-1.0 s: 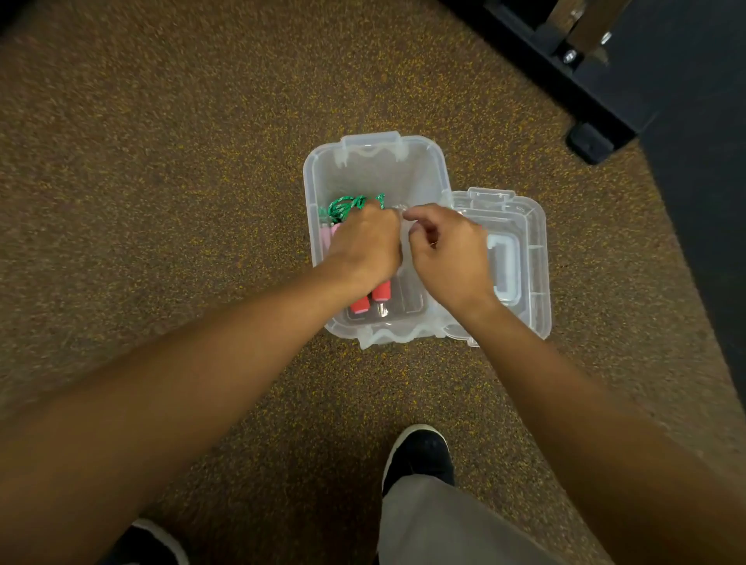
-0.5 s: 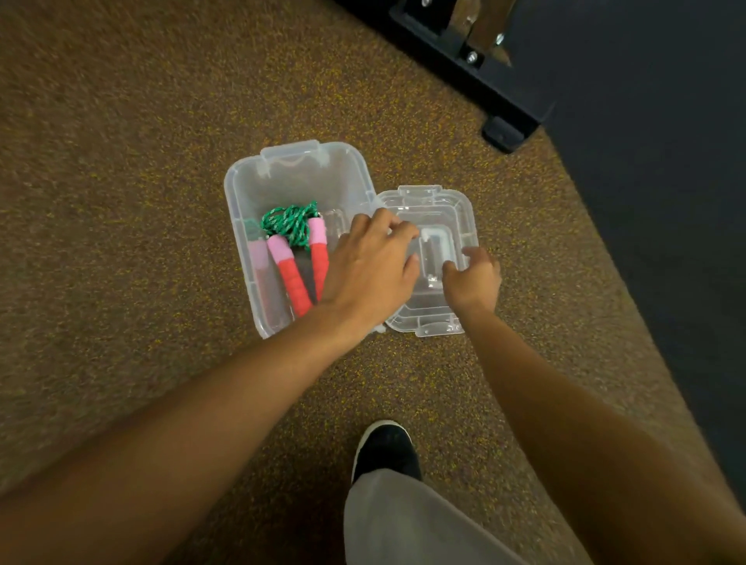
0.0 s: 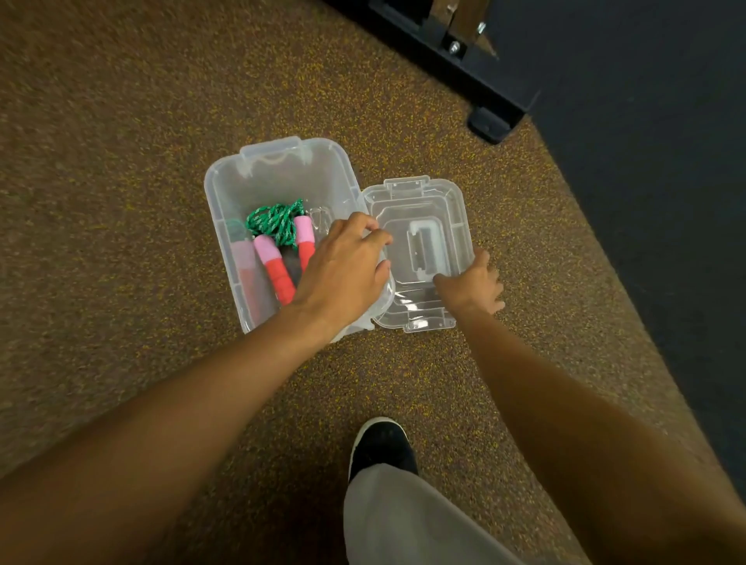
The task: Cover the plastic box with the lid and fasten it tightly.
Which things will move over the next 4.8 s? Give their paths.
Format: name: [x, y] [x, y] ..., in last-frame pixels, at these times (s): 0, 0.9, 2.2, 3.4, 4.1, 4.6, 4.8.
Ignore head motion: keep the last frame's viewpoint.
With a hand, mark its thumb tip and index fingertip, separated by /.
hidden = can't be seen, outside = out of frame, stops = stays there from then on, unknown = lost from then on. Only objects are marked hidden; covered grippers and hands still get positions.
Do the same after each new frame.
clear plastic lid: [417, 253] [295, 169] [288, 240] [300, 241] [298, 239] [297, 238] [281, 237]
left hand: [387, 258]/[387, 232] [287, 176]/[296, 184] [238, 246]/[209, 217] [252, 133]/[253, 159] [221, 139]/[244, 132] [233, 142]/[248, 133] [272, 229]/[279, 201]
right hand: [440, 277]/[476, 255] [286, 237]/[307, 197] [343, 226]/[366, 207] [279, 134]/[298, 139] [289, 134]/[289, 126] [310, 138]/[293, 134] [310, 211]/[296, 202]

